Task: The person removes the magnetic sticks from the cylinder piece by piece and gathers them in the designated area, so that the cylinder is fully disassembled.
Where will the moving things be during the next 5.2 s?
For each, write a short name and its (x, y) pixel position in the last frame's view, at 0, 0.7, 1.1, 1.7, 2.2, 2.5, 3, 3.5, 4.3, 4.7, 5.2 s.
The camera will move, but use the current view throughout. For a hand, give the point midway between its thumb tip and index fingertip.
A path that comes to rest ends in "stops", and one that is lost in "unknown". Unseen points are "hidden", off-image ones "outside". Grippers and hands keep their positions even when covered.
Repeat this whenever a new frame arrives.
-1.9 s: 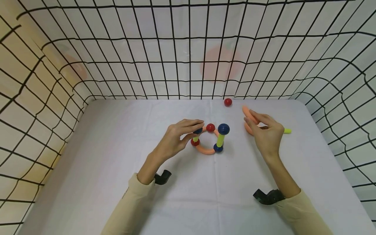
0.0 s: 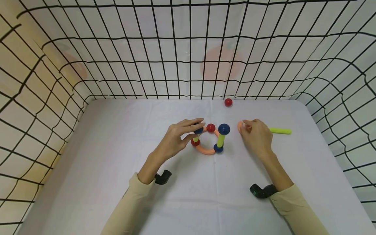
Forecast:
blue magnetic ball: (199, 130) (199, 130) (198, 128) (199, 127) (211, 116) (236, 102) (242, 101) (238, 102) stops
right hand: (244, 124) (203, 128) (198, 130) (200, 129) (213, 116) (237, 102) (243, 99) (240, 101) stops

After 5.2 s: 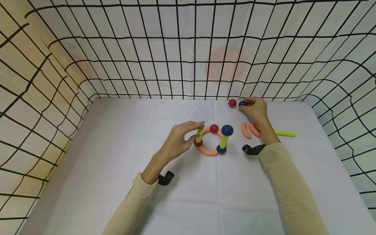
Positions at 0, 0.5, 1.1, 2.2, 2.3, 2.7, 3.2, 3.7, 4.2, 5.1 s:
blue magnetic ball: (227, 131) (227, 131) (227, 131) (228, 130) (228, 130) (229, 129) (230, 127) (234, 121) (236, 110) (224, 101)
left hand: (205, 130) (206, 131) (205, 129) (222, 137) (223, 137) (227, 137) (228, 136) (229, 135) (229, 136) (230, 139)
right hand: (244, 103) (252, 96) (243, 109) (229, 132) (229, 132) (231, 131) (232, 128) (236, 122) (237, 110) (226, 100)

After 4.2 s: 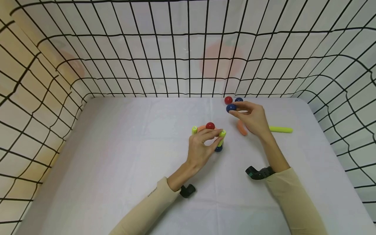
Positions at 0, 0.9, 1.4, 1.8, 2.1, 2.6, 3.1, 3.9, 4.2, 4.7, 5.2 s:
blue magnetic ball: (231, 108) (219, 99) (218, 99) (223, 103) stops
straight lime magnetic stick: (222, 138) (222, 141) (222, 141) (222, 141) (222, 141) (222, 142) (225, 142) (228, 145) (229, 145) (230, 144) (231, 143)
left hand: (225, 134) (226, 137) (226, 137) (226, 137) (226, 138) (224, 140) (222, 147) stops
right hand: (233, 108) (222, 97) (221, 97) (222, 93) (219, 108) (225, 136) (229, 139) (232, 145) (231, 146) (232, 146) (234, 144)

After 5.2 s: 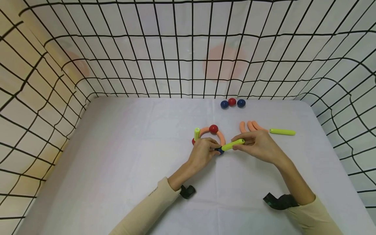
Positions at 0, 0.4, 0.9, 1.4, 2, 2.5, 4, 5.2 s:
straight lime magnetic stick: (233, 144) (233, 143) (247, 134) (281, 120) (285, 133) (284, 136) stops
left hand: (223, 149) (223, 149) (222, 149) (222, 148) (222, 148) (222, 148) (187, 147) (199, 140)
right hand: (235, 146) (237, 143) (251, 134) (286, 121) (290, 133) (289, 137) (282, 126) (200, 138)

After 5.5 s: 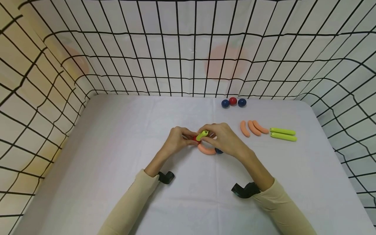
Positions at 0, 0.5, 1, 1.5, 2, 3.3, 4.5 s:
straight lime magnetic stick: (202, 135) (207, 122) (235, 115) (272, 120) (284, 138) (287, 140) (287, 141)
curved orange magnetic stick: (223, 138) (223, 138) (223, 138) (223, 138) (223, 138) (223, 138) (219, 130)
right hand: (202, 137) (209, 125) (241, 115) (278, 122) (291, 138) (289, 141) (210, 146)

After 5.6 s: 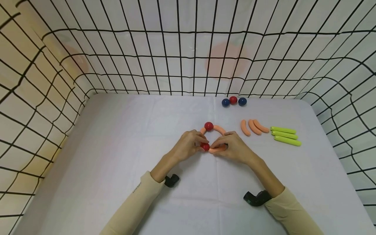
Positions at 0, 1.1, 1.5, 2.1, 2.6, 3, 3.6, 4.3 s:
red magnetic ball: (205, 147) (206, 151) (205, 151) (206, 151) (205, 151) (205, 150) (205, 151) (209, 154)
curved orange magnetic stick: (202, 132) (200, 135) (199, 136) (200, 136) (199, 140) stops

